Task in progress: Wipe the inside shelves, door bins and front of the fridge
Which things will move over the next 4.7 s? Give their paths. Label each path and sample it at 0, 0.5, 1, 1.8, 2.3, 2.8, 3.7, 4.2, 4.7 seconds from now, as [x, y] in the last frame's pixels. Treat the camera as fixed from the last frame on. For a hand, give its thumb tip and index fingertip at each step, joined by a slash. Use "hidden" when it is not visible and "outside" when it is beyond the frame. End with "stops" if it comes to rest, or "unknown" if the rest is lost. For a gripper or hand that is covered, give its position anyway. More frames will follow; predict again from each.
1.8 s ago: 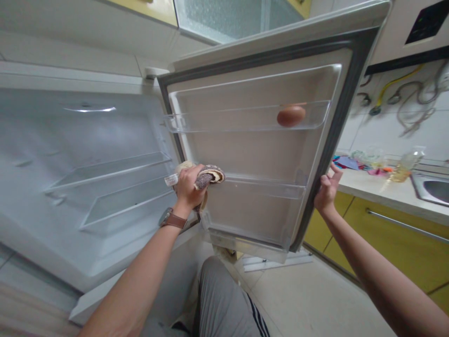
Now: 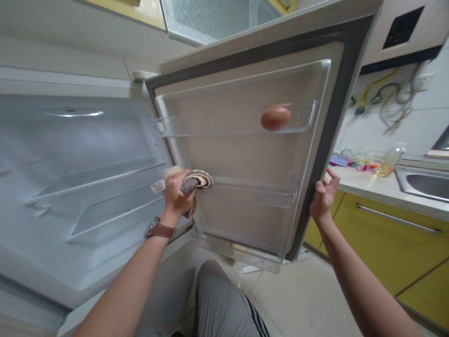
brown and cream cloth: [192, 183] [199, 180] [207, 178] [210, 178] [204, 179] [202, 179] [196, 178] [202, 179] [245, 185]
left hand: [200, 181]/[196, 181] [207, 177]/[203, 179] [213, 179]/[210, 176] [211, 180]/[213, 171] [211, 180]/[208, 176] [208, 180]/[205, 177] [200, 180]/[200, 177] [207, 178]/[204, 177] [259, 187]/[247, 179]
right hand: [317, 182]/[325, 169] [313, 175]/[318, 163] [308, 168]/[311, 158] [286, 178]/[286, 175] [284, 184]/[286, 181] [283, 188]/[287, 185] stops

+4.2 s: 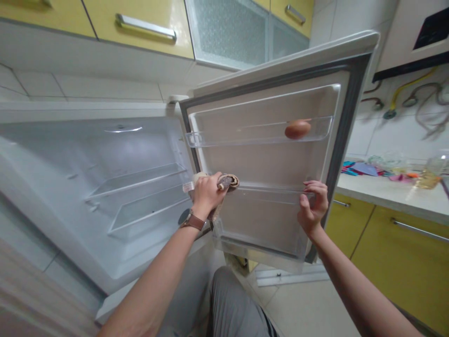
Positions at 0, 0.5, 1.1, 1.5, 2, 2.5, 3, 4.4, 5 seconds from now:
brown and cream cloth: [221, 184] [261, 191] [231, 189] [213, 183] [237, 186] [260, 192] [215, 183] [260, 198] [202, 176]
white fridge door: [263, 164] [267, 159] [264, 162] [261, 162] [265, 161] [267, 159] [264, 162] [274, 160] [271, 163]
left hand: [226, 184]/[223, 183] [275, 194]/[263, 186] [233, 191]/[231, 185] [217, 183]/[215, 182] [244, 184]/[240, 184] [269, 194]/[257, 188] [219, 183]/[216, 184] [269, 198]/[258, 192] [200, 171]/[204, 170]
right hand: [301, 195]/[305, 193] [302, 197]/[305, 194] [301, 196]/[304, 193] [300, 197]/[304, 193] [301, 197]/[304, 194] [302, 196]/[305, 193] [305, 200]/[309, 189] [322, 207]/[339, 197] [321, 207]/[338, 197]

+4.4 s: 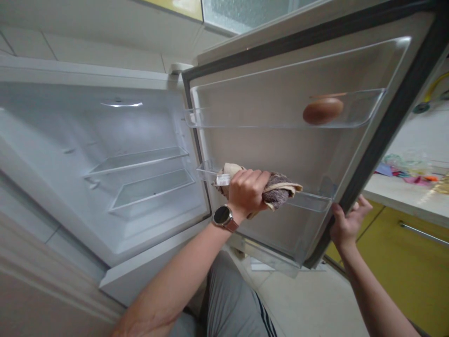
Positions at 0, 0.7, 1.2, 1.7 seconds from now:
brown and cream cloth: [267, 190] [205, 162] [281, 188] [324, 194]
white fridge door: [284, 150] [281, 153] [270, 149] [263, 152]
left hand: [277, 190]/[265, 183] [202, 155]/[207, 155] [297, 190]/[286, 184] [333, 205]/[325, 193]

